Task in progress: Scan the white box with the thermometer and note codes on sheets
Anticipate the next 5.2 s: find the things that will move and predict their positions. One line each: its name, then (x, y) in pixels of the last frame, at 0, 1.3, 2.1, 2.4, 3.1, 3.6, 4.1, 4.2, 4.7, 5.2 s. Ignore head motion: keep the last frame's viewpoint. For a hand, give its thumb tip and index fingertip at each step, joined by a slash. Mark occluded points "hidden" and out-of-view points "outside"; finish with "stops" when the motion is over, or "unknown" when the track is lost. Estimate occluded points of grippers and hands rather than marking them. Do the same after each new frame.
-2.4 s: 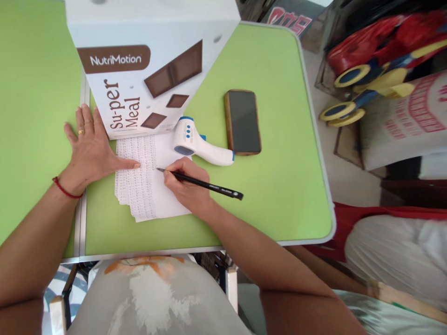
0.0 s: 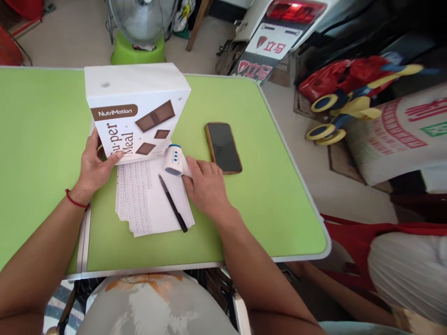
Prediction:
white NutriMotion Super Meal box: (135, 114) (156, 128) (157, 127) (157, 127) (145, 110) (132, 105) (132, 106) (134, 110) (138, 101) (138, 101)
white and blue infrared thermometer: (183, 165) (172, 184) (172, 183) (173, 182) (181, 171) (185, 159) (182, 156) stops
black pen: (173, 204) (173, 204) (173, 204) (173, 204) (173, 204) (173, 204) (173, 204) (173, 204) (169, 198) (196, 198)
left hand: (126, 151)/(114, 133) (141, 161)/(137, 146) (141, 161)/(136, 145) (141, 161)/(136, 144) (132, 154)/(125, 138) (125, 147)/(110, 123) (131, 160)/(111, 134) (133, 168)/(110, 139) (135, 171)/(111, 140) (137, 166)/(114, 138)
right hand: (186, 173)/(185, 158) (162, 197)/(161, 194) (162, 198)/(161, 195) (162, 197)/(159, 192) (171, 199)/(168, 180) (190, 170)/(186, 153) (195, 170)/(184, 155) (184, 173)/(178, 164) (170, 185)/(163, 172) (161, 184)/(160, 182)

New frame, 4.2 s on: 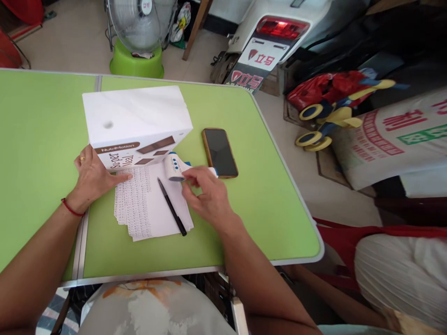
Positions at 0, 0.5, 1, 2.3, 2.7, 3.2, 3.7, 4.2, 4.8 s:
black pen: (172, 207) (168, 209) (194, 209) (189, 205) (187, 206) (188, 207) (189, 207) (188, 206) (192, 204)
right hand: (184, 184)/(177, 175) (170, 198)/(163, 184) (161, 196)/(159, 194) (159, 196)/(158, 200) stops

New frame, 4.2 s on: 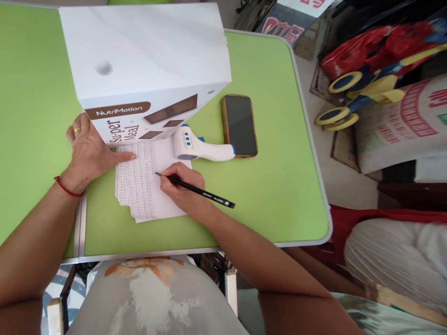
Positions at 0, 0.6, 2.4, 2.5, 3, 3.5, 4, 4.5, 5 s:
white NutriMotion Super Meal box: (145, 73) (145, 73) (145, 73) (145, 73) (145, 73) (142, 75) (136, 82) (147, 112) (151, 116)
white and blue infrared thermometer: (199, 148) (199, 148) (199, 148) (199, 148) (199, 148) (193, 145) (196, 152) (218, 192) (174, 183)
black pen: (196, 189) (200, 187) (204, 190) (201, 192) (177, 189) (181, 194) stops
left hand: (141, 159)/(110, 119) (140, 159)/(109, 117) (137, 160)/(109, 123) (138, 161)/(109, 126) (139, 164)/(110, 117) (134, 144)/(113, 115) (130, 138)/(109, 115) (132, 147)/(120, 127) (133, 147)/(121, 128)
right hand: (165, 178)/(165, 183) (167, 177)/(166, 182) (171, 175)/(170, 180) (171, 172)/(167, 174) (178, 173)/(161, 170) (201, 162)/(188, 147) (199, 164)/(205, 136) (182, 217)/(180, 206) (158, 200)/(156, 187)

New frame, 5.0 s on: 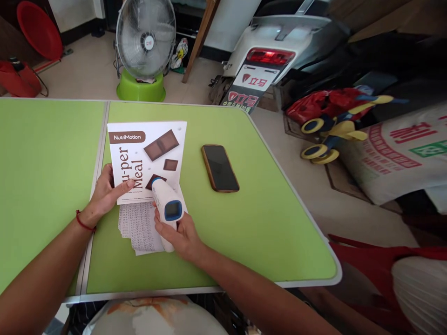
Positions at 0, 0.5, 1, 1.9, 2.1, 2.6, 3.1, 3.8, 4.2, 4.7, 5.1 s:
white NutriMotion Super Meal box: (147, 161) (148, 162) (148, 161) (150, 162) (150, 160) (139, 143) (141, 141) (144, 138) (144, 136) (146, 134) (146, 133)
white and blue infrared thermometer: (167, 209) (166, 212) (167, 212) (168, 213) (169, 214) (190, 187) (185, 183) (190, 184) stops
black pen: (179, 223) (179, 223) (179, 223) (179, 223) (179, 223) (179, 223) (179, 223) (184, 233) (201, 201) (193, 215) (192, 216)
left hand: (135, 181)/(127, 167) (138, 183)/(129, 170) (138, 182)/(131, 171) (140, 187)/(130, 168) (140, 187)/(128, 167) (134, 179)/(119, 154) unknown
right hand: (154, 224)/(154, 214) (150, 228)/(149, 221) (149, 228)/(151, 225) (149, 229)/(149, 220) (150, 232)/(149, 218) (191, 197)/(187, 180) (195, 191)/(186, 180) (172, 216)/(162, 196) (170, 200)/(165, 200) (164, 205)/(166, 210) (163, 206)/(166, 211)

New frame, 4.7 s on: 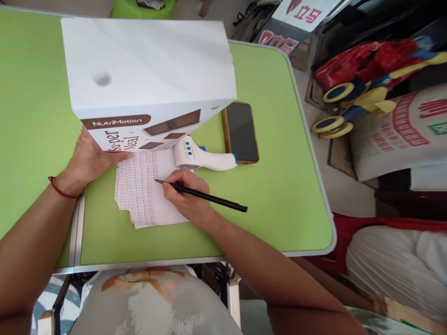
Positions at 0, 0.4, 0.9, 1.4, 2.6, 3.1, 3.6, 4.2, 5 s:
white NutriMotion Super Meal box: (147, 84) (147, 81) (146, 80) (146, 81) (60, 70) (64, 70) (68, 71) (19, 4) (145, 124)
white and blue infrared thermometer: (201, 157) (201, 157) (201, 157) (201, 157) (201, 157) (201, 157) (201, 157) (201, 157) (185, 202)
black pen: (202, 195) (200, 197) (201, 195) (200, 196) (205, 198) (203, 198) (204, 198) (180, 207) (180, 207)
left hand: (135, 159)/(118, 127) (136, 159)/(121, 128) (136, 160)/(120, 125) (135, 156)/(121, 127) (76, 116)/(36, 100) unknown
right hand: (166, 183)/(170, 189) (165, 185)/(169, 190) (167, 184)/(170, 189) (167, 185)/(171, 189) (171, 186)/(174, 192) (170, 184)/(174, 191) (171, 186)/(175, 192) (191, 185)/(168, 182) (177, 228)/(165, 207)

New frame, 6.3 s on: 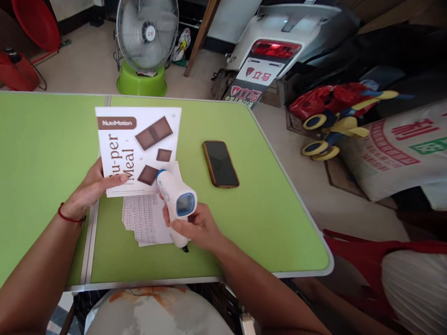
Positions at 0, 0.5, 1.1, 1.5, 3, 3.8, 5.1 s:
white NutriMotion Super Meal box: (138, 151) (106, 135) (112, 137) stops
white and blue infrared thermometer: (177, 200) (191, 182) (199, 186) stops
black pen: (185, 248) (185, 248) (181, 220) (219, 210) (192, 215) (193, 216) (197, 214)
left hand: (131, 178)/(127, 156) (113, 174)/(110, 149) (103, 194)/(91, 187) (134, 221)/(139, 207) (141, 230)/(158, 214) (143, 231)/(157, 215) (144, 234)/(157, 214)
right hand: (168, 221)/(168, 216) (191, 191)/(191, 177) (179, 205)/(169, 200) (187, 197)/(179, 195) (165, 210)/(168, 213) (167, 209)/(171, 212) (169, 207)/(173, 211)

